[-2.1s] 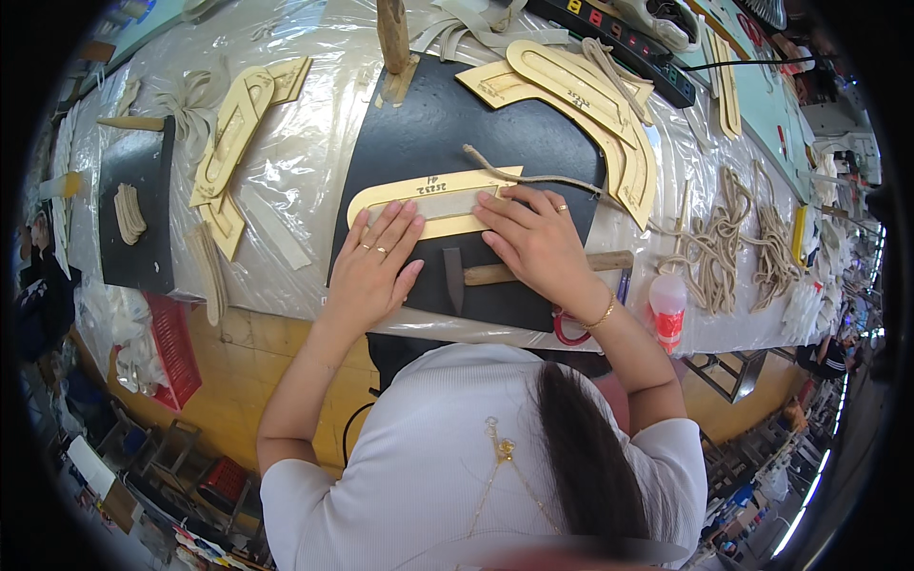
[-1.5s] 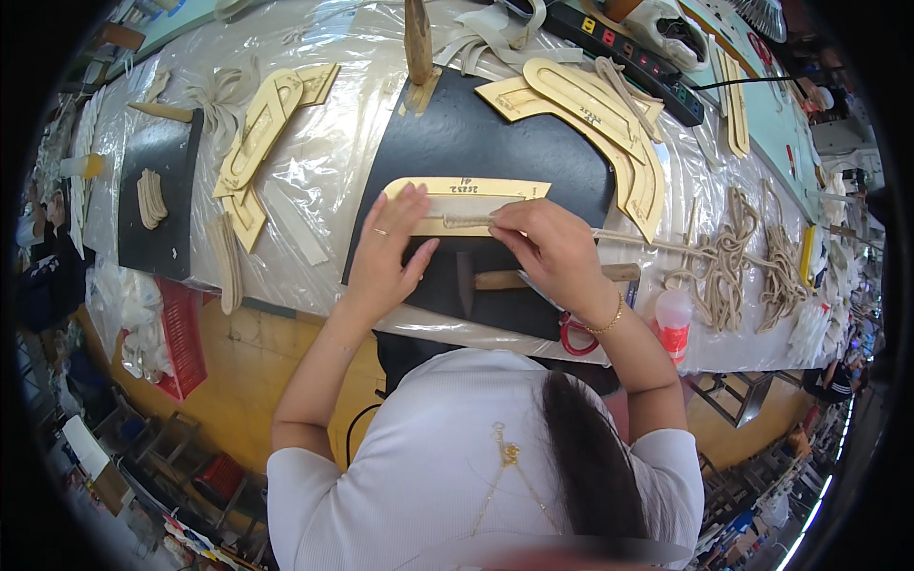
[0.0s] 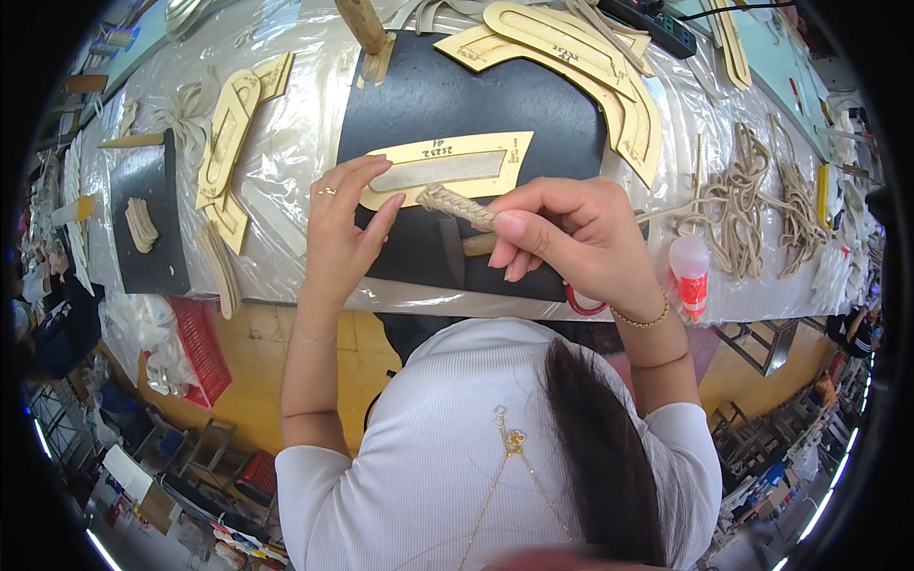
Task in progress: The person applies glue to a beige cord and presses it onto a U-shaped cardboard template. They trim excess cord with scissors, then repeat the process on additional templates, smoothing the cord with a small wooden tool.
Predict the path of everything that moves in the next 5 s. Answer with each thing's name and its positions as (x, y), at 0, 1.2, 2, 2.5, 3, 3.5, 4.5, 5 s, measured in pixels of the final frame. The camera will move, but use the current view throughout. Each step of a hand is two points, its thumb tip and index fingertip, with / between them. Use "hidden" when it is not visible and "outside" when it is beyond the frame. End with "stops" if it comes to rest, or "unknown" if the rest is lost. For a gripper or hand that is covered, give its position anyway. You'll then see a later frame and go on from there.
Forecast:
cream slotted cardboard template: (446, 168) (454, 142) (445, 148) (449, 148) (452, 148) (452, 147) (458, 144) (459, 146)
long beige braided cord: (500, 223) (529, 157) (474, 149) (475, 152) (479, 154) (483, 154) (500, 149) (502, 151)
left hand: (397, 201)/(386, 165) (454, 198)/(455, 164) (437, 201)/(415, 153) (447, 201)/(420, 141) (436, 190)/(422, 136) (439, 187)/(417, 139) (450, 185)/(457, 142) (466, 188)/(477, 145)
right hand: (495, 217)/(482, 227) (514, 164)/(515, 150) (449, 154)/(452, 142) (448, 156)/(452, 144) (468, 157)/(474, 149) (468, 155)/(474, 147) (511, 156)/(514, 150) (512, 158)/(512, 149)

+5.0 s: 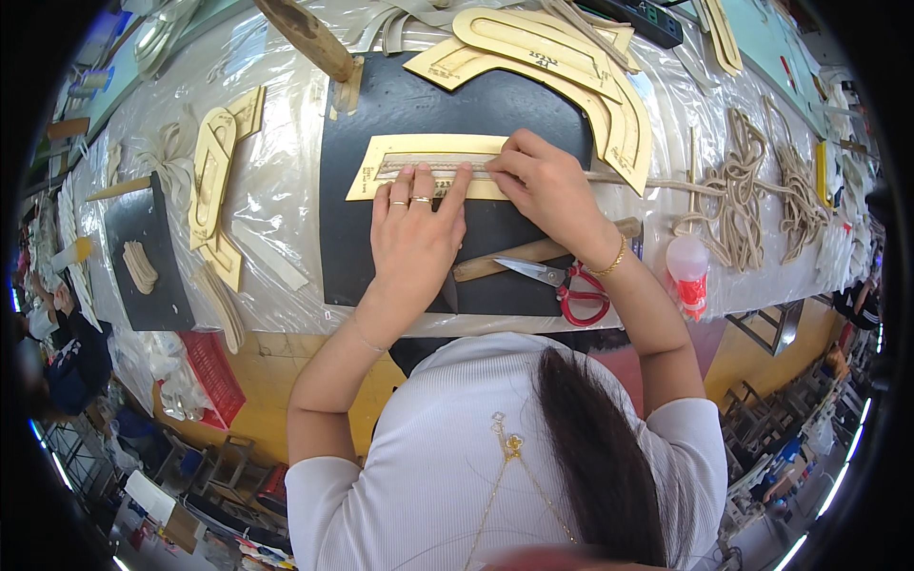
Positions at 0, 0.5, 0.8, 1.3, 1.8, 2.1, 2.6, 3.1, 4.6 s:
cream slotted cardboard template: (441, 167) (441, 167) (442, 167) (449, 159) (460, 241) (485, 277) (501, 282) (503, 283) (469, 206)
long beige braided cord: (486, 168) (501, 169) (505, 167) (539, 161) (568, 188) (577, 220) (584, 205) (583, 218) (590, 200)
red-handled scissors: (564, 280) (564, 280) (564, 280) (555, 274) (587, 297) (598, 284) (598, 270) (594, 278) (587, 296)
left hand: (453, 208)/(459, 165) (483, 209)/(493, 165) (481, 209)/(501, 165) (482, 160)/(479, 120) (537, 220)/(528, 204) (557, 259)/(549, 240) (560, 265)/(555, 234) (566, 269)/(562, 236) (529, 196)/(516, 186)
right hand: (496, 174)/(495, 165) (522, 174)/(519, 164) (522, 172)/(520, 163) (582, 304)/(585, 268) (564, 331)/(577, 290) (562, 335)/(600, 271) (560, 320)/(620, 264) (562, 339)/(593, 280) (584, 320)/(606, 291)

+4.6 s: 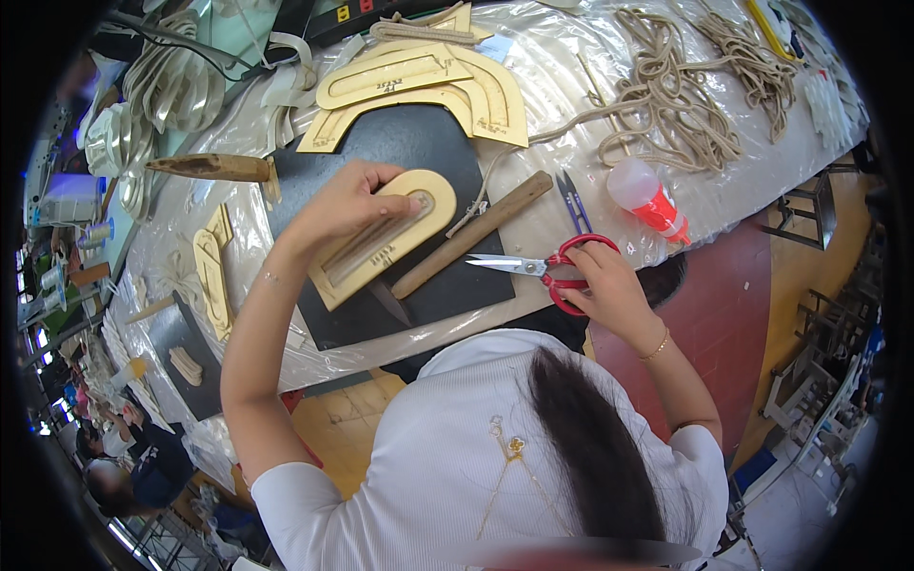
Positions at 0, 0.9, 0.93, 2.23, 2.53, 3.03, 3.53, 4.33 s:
cream slotted cardboard template: (383, 234) (379, 209) (379, 209) (379, 209) (379, 209) (378, 216) stops
long beige braided cord: (488, 178) (514, 178) (510, 184) (390, 288) (403, 284) (375, 216) stops
left hand: (423, 203)/(419, 199) (444, 200)/(444, 201) (426, 204)/(431, 205) (340, 342)/(311, 321) (377, 313)/(364, 294) (371, 276)/(357, 266) (363, 248)/(347, 223) (371, 253)/(347, 227)
right hand: (562, 293)/(569, 256) (580, 165)/(582, 160) (586, 170)/(588, 166) (404, 272)/(405, 275) (408, 305)/(391, 280) (374, 219)/(367, 207) (376, 215)/(369, 205) (395, 214)/(380, 211)

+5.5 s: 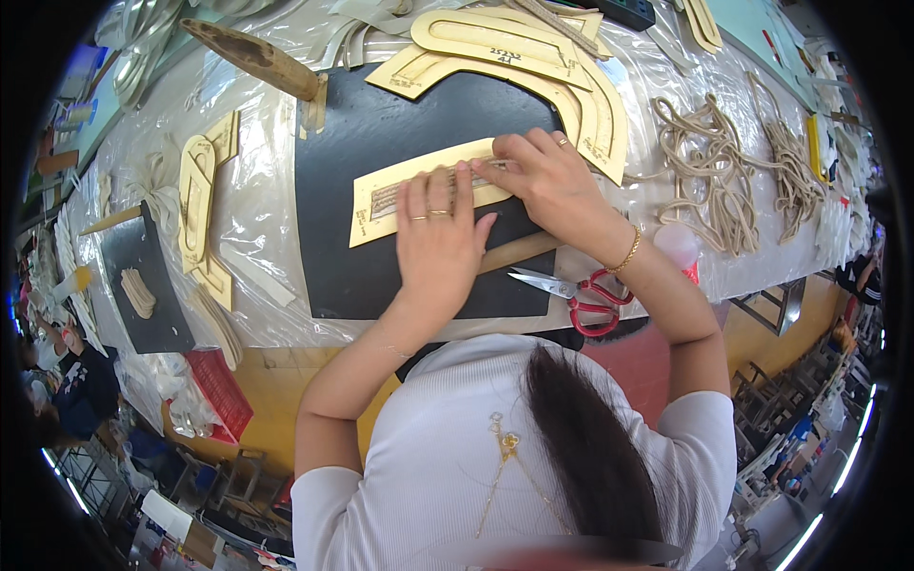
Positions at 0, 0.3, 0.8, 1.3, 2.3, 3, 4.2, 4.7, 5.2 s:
cream slotted cardboard template: (436, 187) (436, 185) (435, 184) (389, 211) (367, 252) (369, 251) (389, 198) (385, 199) (395, 186)
long beige braided cord: (481, 168) (498, 159) (500, 165) (411, 149) (352, 187) (353, 187) (362, 181) (365, 186) (377, 179)
left hand: (486, 217)/(466, 166) (496, 212)/(484, 159) (478, 197)/(484, 159) (390, 191)/(396, 154) (365, 251)/(350, 205) (366, 251)/(351, 205) (366, 232)/(344, 201) (361, 226)/(342, 204) (359, 225)/(343, 207)
right hand: (508, 180)/(488, 166) (525, 168)/(508, 152) (517, 176)/(513, 163) (416, 152)/(415, 143) (359, 188)/(354, 180) (359, 190)/(358, 181) (335, 186)/(336, 178) (356, 192)/(345, 184) (371, 185)/(345, 186)

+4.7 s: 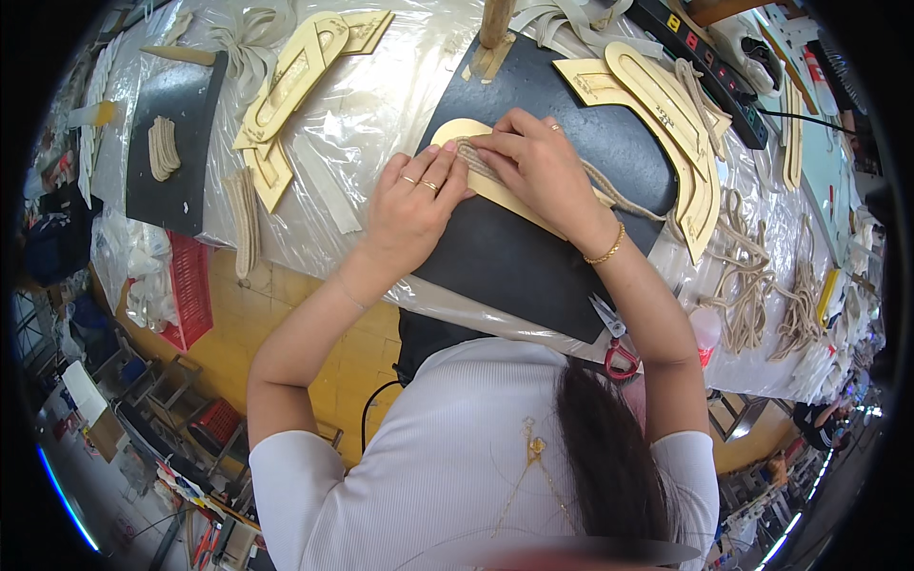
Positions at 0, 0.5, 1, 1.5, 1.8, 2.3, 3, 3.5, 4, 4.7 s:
cream slotted cardboard template: (503, 177) (517, 170) (505, 171) (494, 166) (491, 166) (490, 167) (488, 170) (489, 168) stops
long beige braided cord: (493, 156) (510, 156) (503, 159) (506, 162) (502, 161) (500, 160) (523, 161) (531, 161) (537, 164) (606, 176)
small wooden-handled hammer: (594, 277) (594, 277) (594, 277) (594, 277) (594, 277) (594, 277) (594, 277) (594, 277) (594, 277) (630, 278)
left hand: (466, 190)/(461, 160) (463, 189)/(459, 163) (457, 190)/(460, 163) (437, 188)/(448, 143) (432, 190)/(463, 147) (440, 201)/(471, 150) (472, 200)/(469, 153) (482, 197)/(492, 151) (498, 203)/(517, 157) (434, 189)/(417, 133)
right hand: (483, 156)/(474, 143) (499, 158)/(471, 145) (517, 170)/(490, 154) (534, 167)/(503, 149) (538, 172)/(505, 155) (485, 169)/(475, 142) (573, 171)/(566, 160) (557, 171)/(545, 151) (563, 178)/(542, 165) (624, 323)/(639, 303)

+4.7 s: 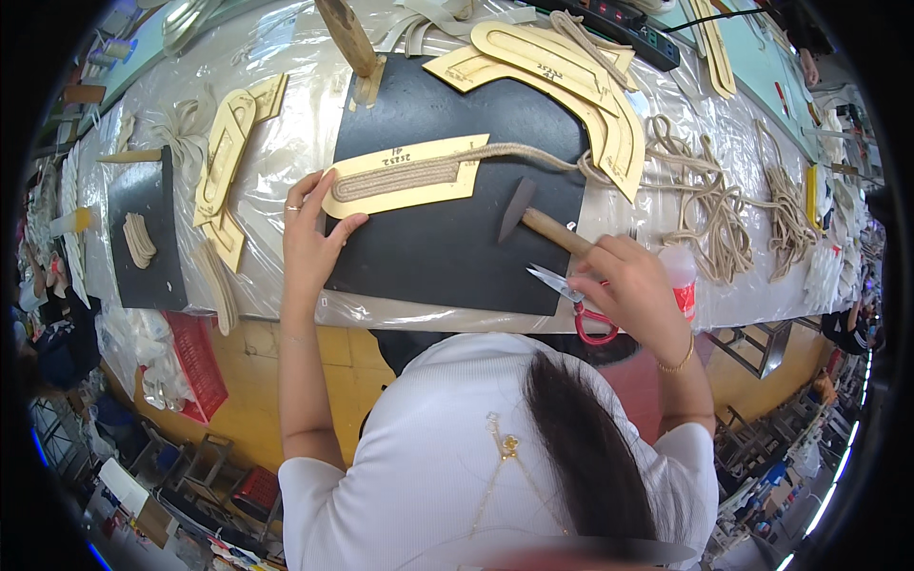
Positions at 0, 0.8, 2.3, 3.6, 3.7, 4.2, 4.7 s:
cream slotted cardboard template: (403, 176) (442, 171) (447, 167) stops
small wooden-handled hammer: (564, 238) (509, 195) (427, 213) (541, 156) (537, 165) (559, 173) (528, 186)
left hand: (363, 215)/(334, 171) (399, 232)/(393, 200) (402, 231)/(394, 201) (424, 207)/(403, 172) (424, 211)/(403, 172) (424, 212)/(404, 171) (420, 214)/(392, 172)
right hand: (576, 285)/(584, 260) (528, 206)/(498, 161) (466, 212)/(415, 173) (542, 186)/(520, 137) (548, 183)/(529, 133) (560, 199)/(540, 150) (550, 199)/(517, 155)

